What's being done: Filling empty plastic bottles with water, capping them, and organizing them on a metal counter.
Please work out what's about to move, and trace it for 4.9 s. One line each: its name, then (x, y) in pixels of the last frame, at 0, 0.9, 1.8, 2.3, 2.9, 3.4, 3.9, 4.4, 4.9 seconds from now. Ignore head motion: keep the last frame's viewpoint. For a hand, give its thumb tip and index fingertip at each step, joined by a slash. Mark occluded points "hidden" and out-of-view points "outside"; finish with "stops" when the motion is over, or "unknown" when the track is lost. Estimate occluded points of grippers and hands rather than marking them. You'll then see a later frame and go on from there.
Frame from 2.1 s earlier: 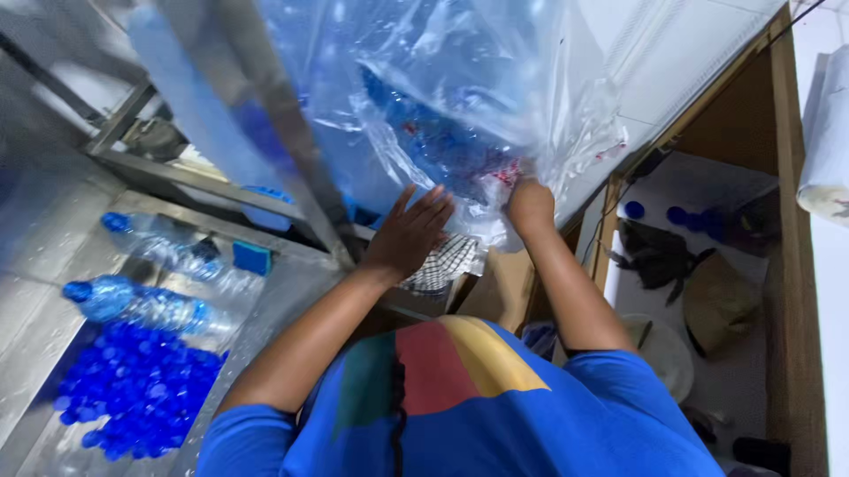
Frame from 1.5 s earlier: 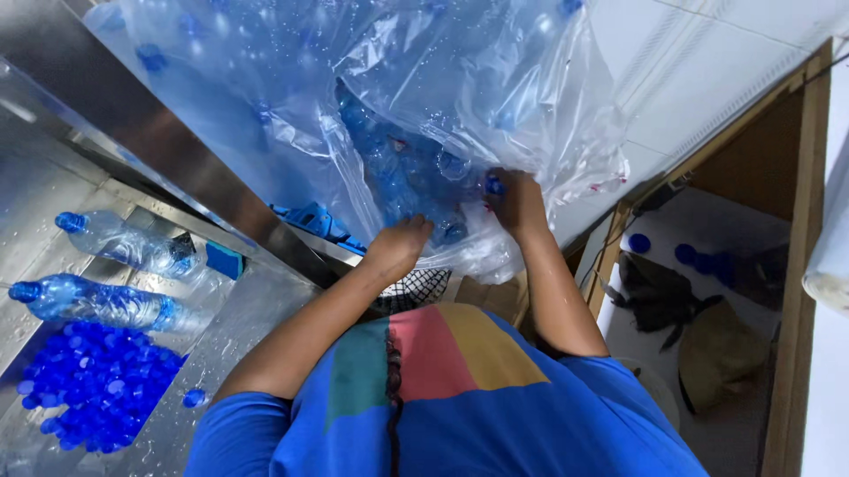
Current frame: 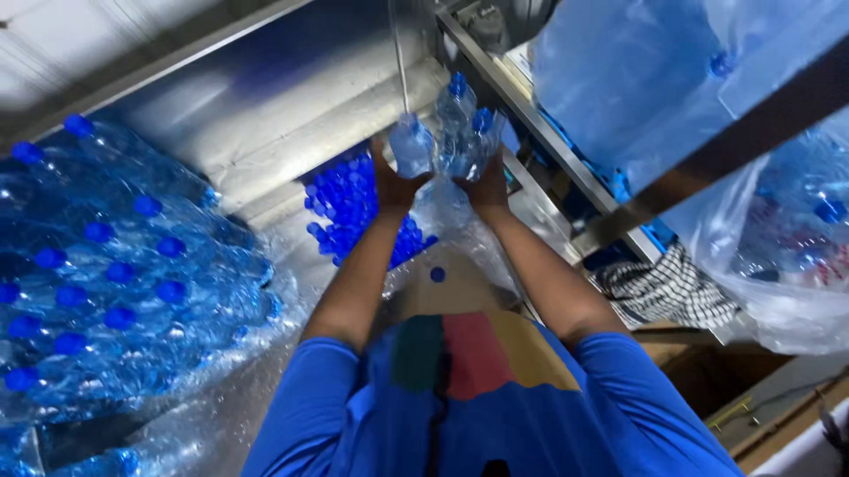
clear plastic bottle: (410, 148) (365, 134) (356, 229) (379, 231) (425, 240) (455, 218) (487, 232) (470, 220) (471, 229)
clear plastic bottle: (476, 146) (402, 149) (411, 150) stops
blue bottle cap: (436, 274) (436, 274) (436, 274) hidden hidden (456, 199) hidden hidden hidden
left hand: (435, 169)/(372, 136) (381, 159)/(350, 133) (377, 238)/(338, 212) (401, 247)/(365, 212) (449, 251)/(420, 204) (474, 239)/(452, 196) (491, 258)/(488, 205) (477, 253)/(471, 202) (476, 260)/(470, 208)
right hand: (445, 168)/(494, 141) (392, 172)/(416, 128) (396, 183)/(432, 132) (430, 226)/(438, 240) (407, 211)/(409, 210) (445, 211)/(443, 174) (501, 222)/(509, 214) (479, 204)/(503, 201) (492, 202)/(516, 205)

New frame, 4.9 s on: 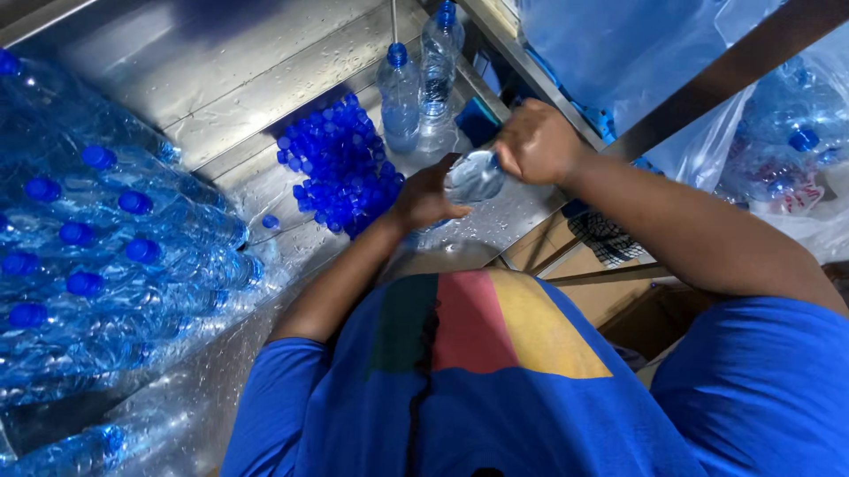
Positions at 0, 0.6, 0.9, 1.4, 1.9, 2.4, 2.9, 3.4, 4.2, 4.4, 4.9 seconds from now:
clear plastic bottle: (467, 182) (336, 213) (170, 339) (80, 438) stops
clear plastic bottle: (439, 64) (439, 64) (439, 64) (439, 64) (439, 64) (439, 64) (422, 59) (421, 73) stops
clear plastic bottle: (399, 99) (399, 99) (399, 99) (399, 99) (399, 99) (399, 99) (381, 92) stops
blue bottle cap: hidden (334, 214) (88, 345) outside outside hidden hidden hidden hidden hidden hidden
blue bottle cap: (271, 221) (271, 221) (271, 221) (271, 221) (198, 217) (384, 143) hidden hidden hidden hidden hidden
left hand: (473, 213)/(464, 160) (360, 234)/(320, 200) (205, 321)/(149, 348) (79, 406)/outside (67, 428)/outside (325, 175)/(289, 165) (412, 115)/(338, 75) (421, 98)/(347, 60) (407, 96)/(368, 71) stops
right hand: (492, 151)/(514, 154) (326, 215)/(329, 172) (258, 284)/(223, 255) (309, 219)/(307, 223) (278, 247)/(276, 243) (403, 164)/(405, 154) (417, 87)/(451, 36) (403, 93)/(432, 55) (409, 93)/(437, 60) (410, 95)/(436, 60) (407, 90)/(444, 56)

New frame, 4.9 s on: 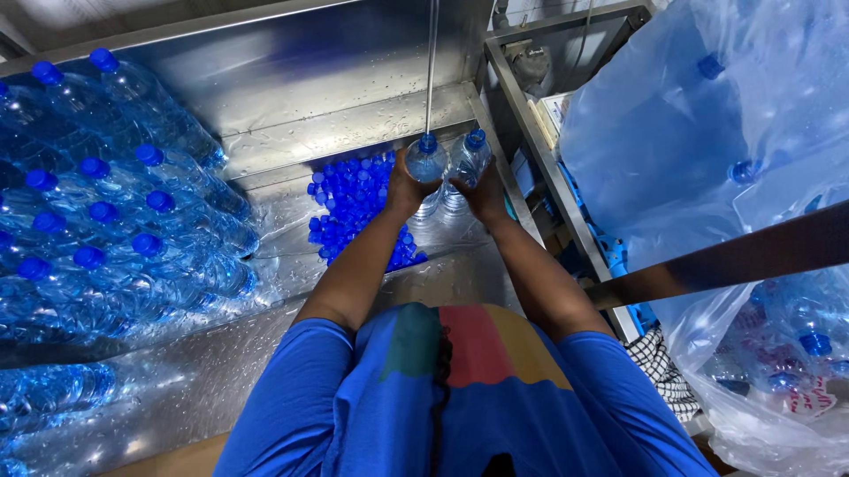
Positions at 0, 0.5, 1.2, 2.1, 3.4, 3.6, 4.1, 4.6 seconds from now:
clear plastic bottle: (466, 164) (465, 163) (466, 165) (468, 166) (467, 169) (467, 168) (469, 173) (437, 181)
clear plastic bottle: (426, 166) (425, 166) (425, 169) (429, 170) (429, 172) (428, 171) (429, 171) (399, 188)
left hand: (443, 181)/(417, 150) (442, 184)/(415, 152) (442, 186)/(415, 151) (446, 185)/(420, 152) (446, 186)/(418, 153) (447, 186)/(418, 153) (448, 184)/(415, 152) (425, 205)/(389, 171)
right hand: (444, 176)/(489, 154) (442, 177)/(486, 153) (445, 181)/(487, 159) (445, 182)/(480, 154) (448, 183)/(482, 153) (449, 184)/(479, 155) (450, 186)/(486, 159) (415, 189)/(451, 165)

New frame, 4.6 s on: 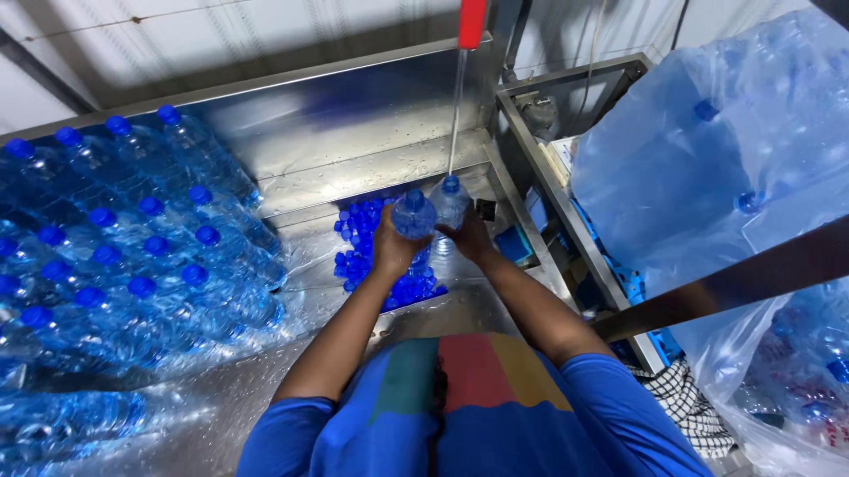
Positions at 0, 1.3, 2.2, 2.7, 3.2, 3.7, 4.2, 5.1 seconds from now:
clear plastic bottle: (414, 220) (441, 297) (461, 301) (453, 313) (366, 350) (202, 409) outside outside
blue bottle cap: hidden hidden (490, 286) hidden hidden hidden outside outside
left hand: (438, 236)/(404, 205) (463, 323)/(449, 275) (463, 327)/(453, 284) (455, 336)/(449, 290) (379, 363)/(379, 326) (240, 406)/(202, 372) (62, 462)/outside outside
right hand: (428, 222)/(461, 200) (440, 275)/(443, 275) (493, 287)/(499, 267) (487, 300)/(501, 286) (427, 331)/(435, 332) (160, 372)/(194, 366) (77, 443)/(107, 389) (349, 292)/(343, 285)

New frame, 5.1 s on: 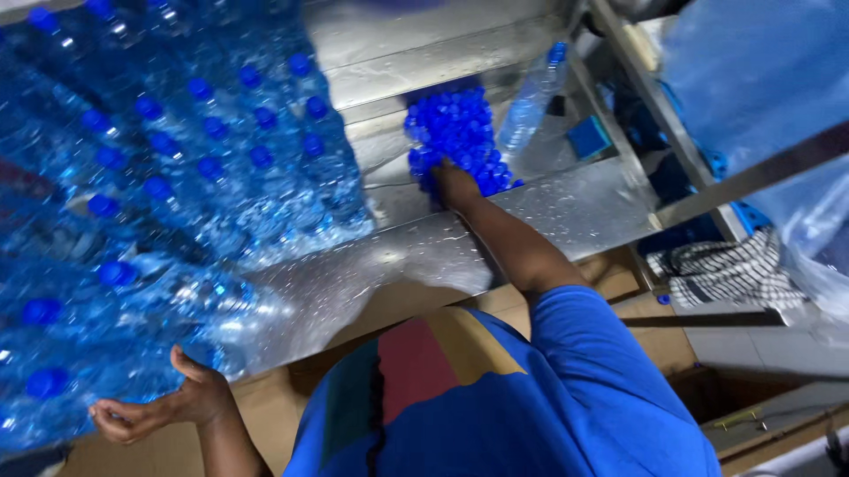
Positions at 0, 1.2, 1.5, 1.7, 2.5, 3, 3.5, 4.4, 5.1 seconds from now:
clear plastic bottle: hidden hidden hidden hidden outside (747, 165) (598, 110) (572, 117) (575, 120)
large clear plastic bag: (823, 232) outside outside outside outside stops
left hand: (180, 346)/(106, 397) (658, 230)/(657, 220) (833, 269)/outside outside outside (698, 205)/(715, 138) (553, 144)/(529, 99) (541, 114)/(511, 86) (539, 119)/(512, 81)
right hand: (439, 182)/(432, 176) outside outside outside outside (789, 211)/outside (573, 129)/(612, 107) (555, 140)/(582, 107) (558, 145)/(586, 112)

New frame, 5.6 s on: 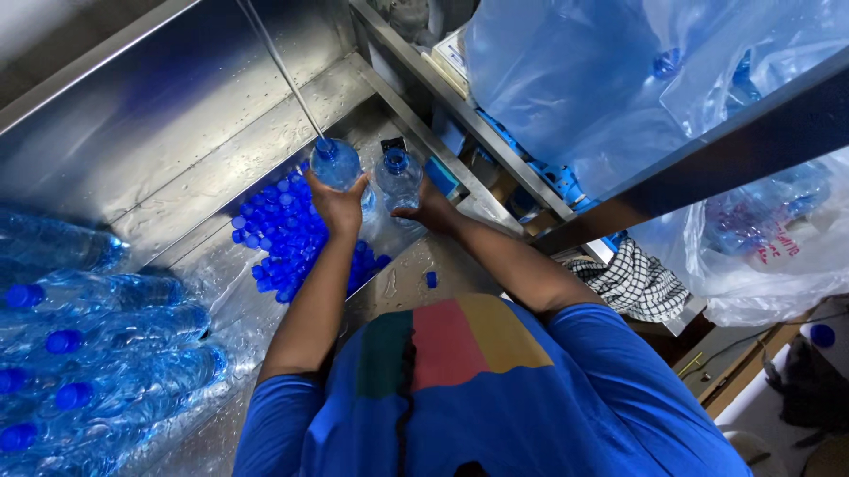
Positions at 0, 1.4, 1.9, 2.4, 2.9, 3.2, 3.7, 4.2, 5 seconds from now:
clear plastic bottle: (338, 168) (335, 169) (333, 167) (323, 180) (310, 285) (331, 293) (350, 284) (354, 294) (385, 282)
clear plastic bottle: (399, 183) (387, 182) (385, 181) (371, 184) (335, 206) (349, 214) stops
blue bottle cap: (431, 280) (431, 280) (431, 280) (431, 280) (431, 280) (431, 280) (409, 264) hidden hidden
left hand: (368, 178)/(311, 164) (358, 179)/(317, 165) (357, 179)/(316, 164) (350, 189)/(302, 177) (338, 290)/(279, 278) (358, 305)/(302, 291) (378, 301)/(325, 280) (385, 292)/(319, 268) (413, 281)/(357, 260)
right hand: (386, 215)/(405, 168) (382, 217)/(398, 164) (381, 214)/(400, 162) (366, 208)/(386, 159) (336, 214)/(350, 163) (360, 231)/(382, 173) (402, 280)/(403, 265) (316, 284)/(313, 267) (379, 281)/(358, 268)

